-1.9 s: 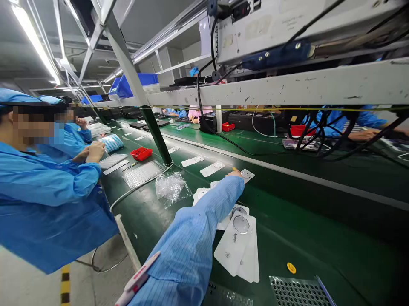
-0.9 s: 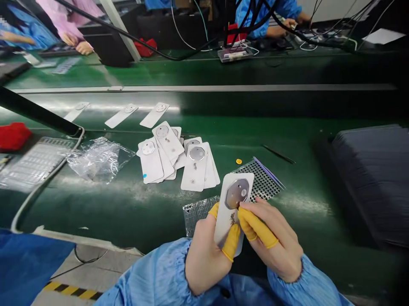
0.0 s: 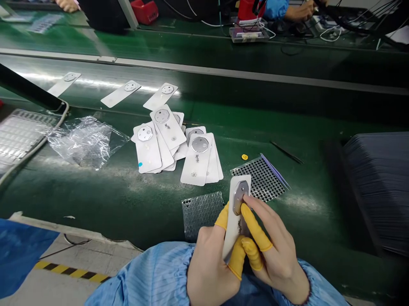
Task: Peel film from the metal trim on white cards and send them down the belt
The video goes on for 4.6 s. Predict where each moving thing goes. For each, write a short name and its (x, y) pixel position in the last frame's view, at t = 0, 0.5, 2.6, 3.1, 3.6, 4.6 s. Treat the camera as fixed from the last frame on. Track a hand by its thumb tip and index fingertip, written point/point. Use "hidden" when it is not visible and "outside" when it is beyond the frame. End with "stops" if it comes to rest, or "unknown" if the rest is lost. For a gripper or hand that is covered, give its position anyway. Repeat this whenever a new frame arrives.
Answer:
white card with metal trim: (236, 217) (241, 232) (251, 233) (250, 233) (247, 227) (237, 222)
left hand: (240, 242)/(243, 221) (242, 235)/(237, 204) (248, 235)/(250, 205) (244, 239)/(246, 201) (243, 231)/(242, 194) (249, 215)/(243, 200)
right hand: (248, 241)/(243, 211) (248, 245)/(249, 218) unknown

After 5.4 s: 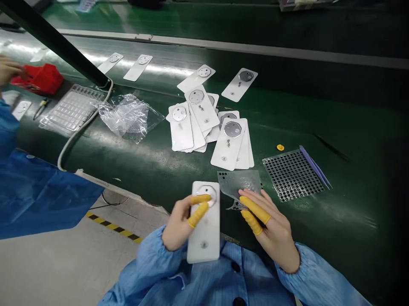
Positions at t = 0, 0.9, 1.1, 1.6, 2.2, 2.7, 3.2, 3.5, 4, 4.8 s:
white card with metal trim: (204, 222) (223, 222) (222, 222) (219, 226) (189, 213) (240, 232) (239, 228) (243, 226) (262, 230) (265, 235)
clear backing sheet with a few black dots: (240, 187) (243, 190) (245, 191) (245, 190) (233, 182) stops
left hand: (207, 205)/(210, 198) (227, 210)/(231, 213) (228, 209)/(231, 212) (224, 208)/(229, 208) (190, 201)/(179, 172) (244, 229)/(245, 238) (246, 221)/(244, 231) (253, 218)/(252, 207) (264, 217)/(269, 210) (267, 215)/(271, 224)
right hand: (246, 215)/(240, 198) (235, 213)/(228, 202) (235, 211)/(230, 199) (232, 210)/(226, 199) (236, 203)/(231, 199) (261, 225)/(254, 210) (253, 231)/(241, 206) (254, 225)/(243, 200) (276, 209)/(286, 192) (280, 216)/(281, 209)

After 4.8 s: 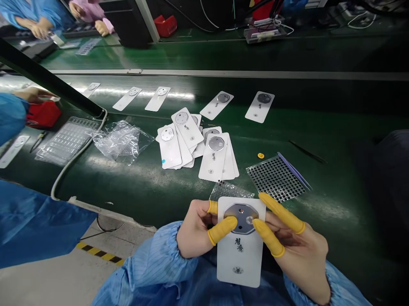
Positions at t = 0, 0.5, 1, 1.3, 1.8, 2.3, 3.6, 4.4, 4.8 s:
white card with metal trim: (240, 242) (245, 237) (259, 230) (274, 218) (275, 208) (277, 208) (280, 213) (281, 213) (281, 210)
white card with metal trim: (259, 106) (259, 106) (259, 106) (259, 106) (275, 106) hidden (213, 153) stops
left hand: (240, 223)/(244, 230) (246, 209)/(248, 216) (275, 202)/(263, 210) (276, 175)/(266, 163) (284, 114)/(271, 99) unknown
right hand: (256, 222)/(255, 215) (255, 211)/(256, 193) (275, 209)/(279, 191) (291, 196)/(290, 181) (291, 196)/(292, 182) (298, 199)/(301, 183) (298, 209)/(286, 199) (308, 211)/(302, 219) (302, 199)/(291, 188)

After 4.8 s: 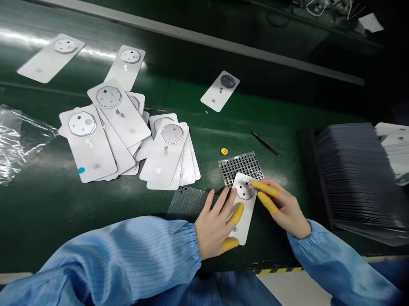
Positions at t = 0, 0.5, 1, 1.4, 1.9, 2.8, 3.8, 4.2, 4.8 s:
white card with metal trim: (242, 208) (238, 207) (239, 219) (240, 215) (242, 226) (239, 225) (249, 200) outside outside
purple plastic pry tool: hidden (260, 180) (258, 209) (268, 197) (265, 213) hidden (251, 141) (234, 152) (234, 152)
left hand: (238, 239)/(237, 210) (207, 239)/(233, 232) (233, 247)/(232, 223) (228, 243)/(238, 225) (236, 255)/(244, 229) (241, 254)/(252, 229) (240, 213)/(242, 191) (281, 292)/(255, 223) (282, 304)/outside
right hand: (260, 195)/(251, 186) (267, 185)/(258, 175) (268, 226)/(262, 207) (280, 220)/(269, 199) (273, 228)/(272, 209) (265, 253)/(262, 229) (253, 153)/(248, 141) (271, 183)/(248, 168) (283, 282)/(311, 280)

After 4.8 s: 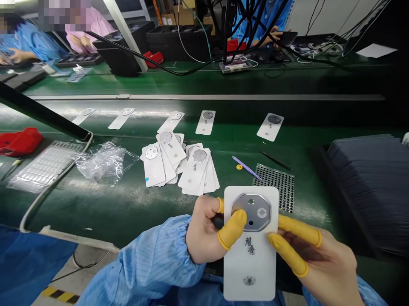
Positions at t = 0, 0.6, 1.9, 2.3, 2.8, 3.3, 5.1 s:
white card with metal trim: (251, 242) (296, 217) (319, 222) stops
white card with metal trim: (270, 127) (270, 127) (189, 160) (185, 166) stops
clear backing sheet with a few black dots: (209, 212) (209, 212) (209, 212) (215, 223) (223, 236) (226, 244) (208, 220)
left hand: (250, 215)/(243, 236) (257, 173)/(255, 180) (188, 173)/(180, 156) (197, 208)/(193, 218) (219, 226)/(219, 218) (218, 229)/(227, 222) unknown
right hand: (271, 238)/(278, 222) (316, 216)/(315, 203) (267, 225)/(269, 206) (241, 239)/(225, 231) (232, 228)/(223, 221) (230, 224)/(219, 212) (256, 215)/(252, 208)

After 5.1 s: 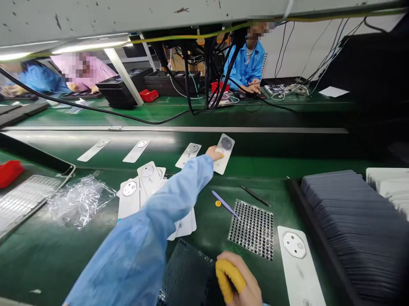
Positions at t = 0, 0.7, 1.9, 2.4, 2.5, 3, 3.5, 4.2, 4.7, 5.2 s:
white card with metal trim: hidden (197, 274) (186, 267) (183, 269) (173, 267) (153, 283) (165, 283) (175, 290) (176, 285) (157, 285)
clear backing sheet with a few black dots: (189, 276) (189, 276) (189, 276) (189, 276) (188, 279) (184, 296) (208, 301) (198, 300) (196, 297) (177, 299)
right hand: (224, 274)/(220, 264) (216, 278)/(208, 256) (205, 285)/(201, 258) (206, 276)/(204, 248) (199, 279)/(199, 247) (210, 294)/(189, 284) (209, 297)/(191, 281) (194, 271)/(180, 261) (192, 266)/(184, 257) (192, 271)/(184, 256)

